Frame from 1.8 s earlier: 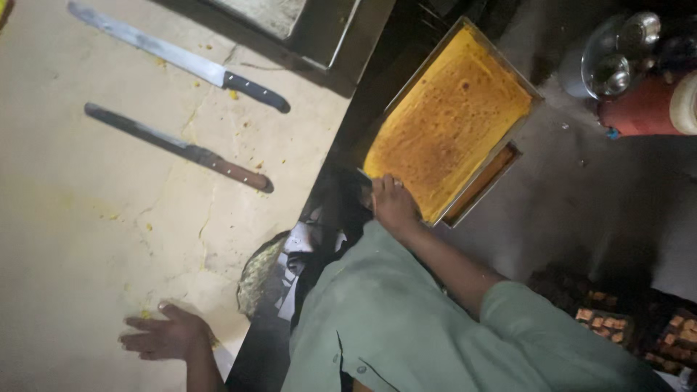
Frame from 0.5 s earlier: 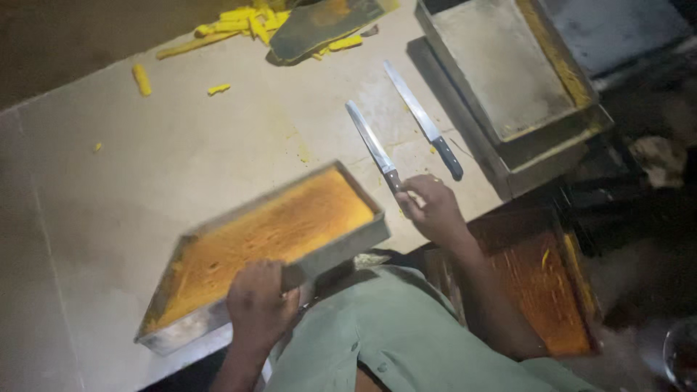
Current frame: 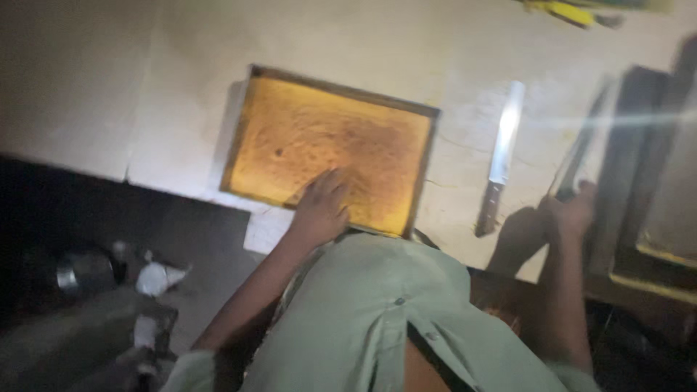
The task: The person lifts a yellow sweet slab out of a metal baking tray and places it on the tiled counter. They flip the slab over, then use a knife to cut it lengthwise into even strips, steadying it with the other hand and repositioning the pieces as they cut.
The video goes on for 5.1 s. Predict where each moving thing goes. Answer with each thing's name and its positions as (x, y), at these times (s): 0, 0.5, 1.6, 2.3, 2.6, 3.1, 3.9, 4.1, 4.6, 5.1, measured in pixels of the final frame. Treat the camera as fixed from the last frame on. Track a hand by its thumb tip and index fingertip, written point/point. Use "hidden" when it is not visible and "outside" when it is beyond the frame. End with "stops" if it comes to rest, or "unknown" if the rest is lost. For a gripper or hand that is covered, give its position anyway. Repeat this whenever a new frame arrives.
yellow cake slab: (329, 155) (380, 175) (397, 185) (353, 225) (359, 228) (376, 168) (372, 152) (381, 158) (398, 184) (402, 194)
metal baking tray: (329, 152) (344, 160) (336, 148) (320, 131) (325, 146) (340, 150) (341, 149) (344, 153) (324, 151) (318, 150)
black-handled knife: (579, 147) (422, 147) (532, 87) (433, 159) (439, 258) (358, 201) (458, 276) (413, 271) (219, 130) (207, 187)
left hand: (345, 213)/(345, 184) (289, 116)/(272, 88) (279, 105)/(274, 82) (268, 86)/(276, 69) (271, 92)/(273, 77) (251, 148)/(242, 129) (246, 134)/(238, 123) (252, 151)/(240, 133) (245, 78)/(258, 74) (272, 90)/(263, 90)
right hand: (552, 196)/(585, 180) (427, 158)/(431, 150) (464, 113)/(457, 116) (439, 168)/(450, 147) (438, 264)/(434, 234) (331, 217)/(315, 178) (413, 282)/(412, 261) (405, 263)/(408, 257) (266, 155)/(266, 109) (248, 159)/(252, 139)

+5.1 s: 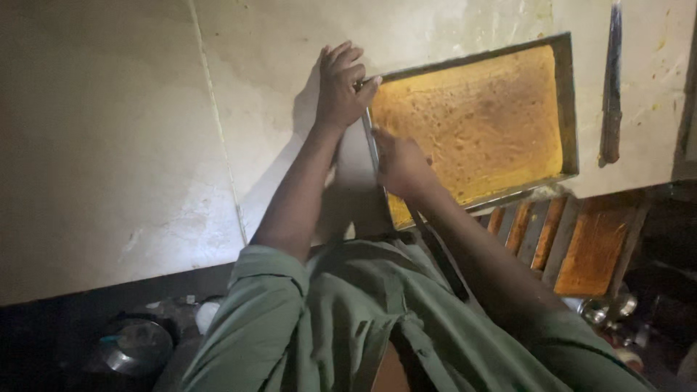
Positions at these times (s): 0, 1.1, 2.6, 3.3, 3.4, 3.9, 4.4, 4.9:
yellow cake slab: (468, 131) (400, 128) hidden hidden (324, 111) stops
metal baking tray: (472, 131) (443, 127) (442, 115) (541, 83) (578, 98) outside outside outside
black-handled knife: (419, 220) outside stops
left hand: (380, 78)/(363, 81) (351, 73)/(340, 85) (322, 111)/(331, 103) (373, 87)/(364, 59) (424, 114)/(418, 76) (640, 143)/(645, 97) (546, 163)/(541, 141) (524, 180)/(518, 161)
right hand: (385, 166)/(372, 142) (614, 77)/(628, 62) (557, 110)/(542, 99) (605, 155)/(651, 91) (651, 154)/(672, 109) outside outside outside

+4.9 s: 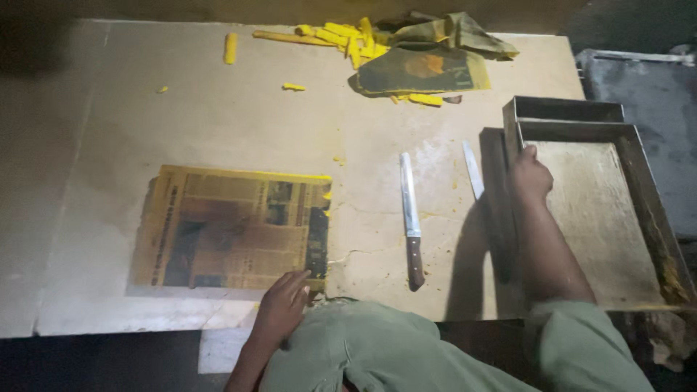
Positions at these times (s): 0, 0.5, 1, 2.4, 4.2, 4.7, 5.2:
metal baking tray: (604, 212) (532, 229) stops
newspaper liner sheet: (236, 230) (236, 230) (301, 260) (286, 248) (278, 239) (302, 256) (392, 262)
left hand: (305, 289)/(306, 272) (207, 232)/(210, 218) (177, 178)/(180, 177) (181, 217)/(180, 207) (201, 297)/(193, 263) (220, 339)/(227, 325) (206, 291)/(201, 286)
right hand: (527, 142)/(524, 159) (469, 195)/(486, 191) (339, 220)/(353, 220) (385, 98)/(388, 75) (398, 208)/(400, 200) (264, 304)/(249, 273) (399, 263)/(400, 256)

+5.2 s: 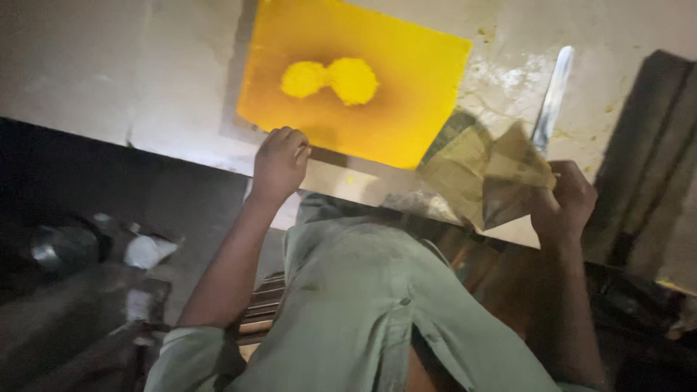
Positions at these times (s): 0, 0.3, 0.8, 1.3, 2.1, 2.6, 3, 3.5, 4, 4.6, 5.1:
thin torn paper strip: hidden hidden (371, 158) (323, 207) (442, 184) (509, 170) (646, 0) stops
left hand: (307, 151)/(303, 145) (336, 162)/(336, 155) (343, 169)/(342, 162) (276, 202)/(280, 195) (215, 153)/(210, 150) (325, 176)/(308, 158) (422, 246)/(425, 222) (221, 106)/(227, 119) outside (175, 77)/(231, 85) (297, 89)/(335, 72)
right hand: (531, 179)/(532, 172) outside (378, 175)/(376, 164) (341, 227)/(343, 222) (579, 153)/(593, 141) (515, 196)/(505, 183) (491, 185)/(486, 170) (449, 135)/(445, 142) (305, 13)/outside (502, 124)/(504, 121) (484, 91)/(465, 95)

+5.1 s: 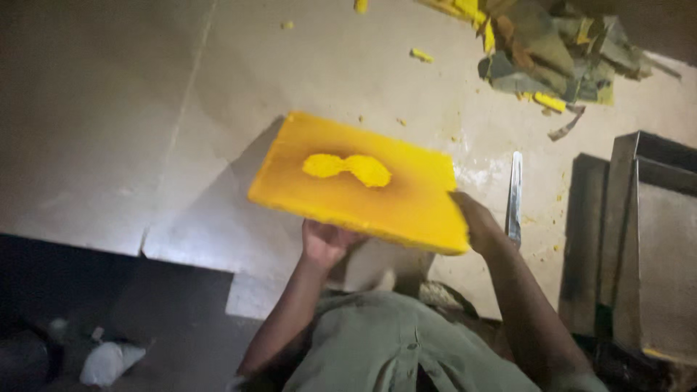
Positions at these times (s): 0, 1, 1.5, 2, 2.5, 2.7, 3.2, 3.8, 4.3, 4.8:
yellow cake slab: (359, 183) (346, 130) (346, 130) (350, 144) (344, 192) stops
brown-handled knife: (514, 212) (514, 212) (514, 212) (514, 212) (514, 212) (511, 212) (485, 218) (358, 168) stops
left hand: (311, 201)/(343, 186) (471, 267)/(474, 236) (256, 204)/(248, 188) (315, 98)/(310, 73) (292, 172)/(282, 137) (274, 221)/(257, 191) (256, 237)/(237, 190) (264, 246)/(263, 189) (319, 253)/(330, 210) (324, 245)/(332, 204)
right hand: (463, 193)/(447, 195) (438, 291)/(428, 288) (456, 181)/(477, 160) (402, 117)/(409, 112) (438, 185)/(457, 166) (500, 241)/(514, 235) (456, 255)/(467, 250) (338, 208)/(358, 194) (333, 216)/(358, 205) (340, 193)/(355, 180)

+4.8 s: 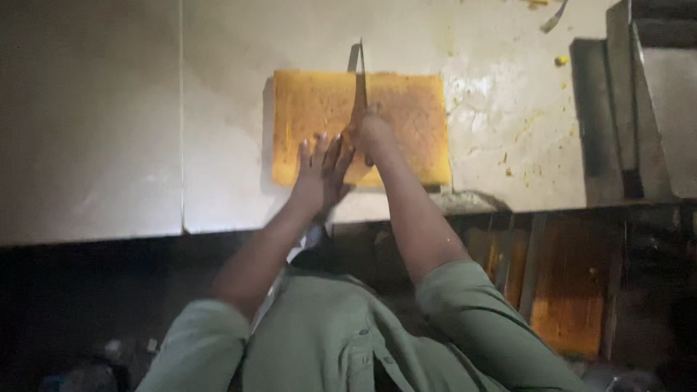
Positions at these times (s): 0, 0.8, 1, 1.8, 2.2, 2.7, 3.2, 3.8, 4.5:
brown-handled knife: (364, 100) (371, 156) (340, 112) (323, 85) (321, 128) (328, 211) (407, 107) (402, 99) (411, 179)
left hand: (351, 189)/(349, 146) (337, 196)/(336, 150) (306, 199)/(290, 149) (307, 202)/(295, 155) (309, 192)/(291, 145) (309, 189)/(290, 142) (301, 203)/(285, 155) (382, 196)/(394, 151) (391, 193)/(397, 148)
right hand: (354, 133)/(365, 119) (365, 215)/(381, 190) (341, 170)/(354, 142) (318, 134)/(331, 116) (318, 162)/(330, 142) (324, 233)/(330, 221) (402, 162)/(414, 141) (391, 147)/(397, 135) (413, 218)/(415, 193)

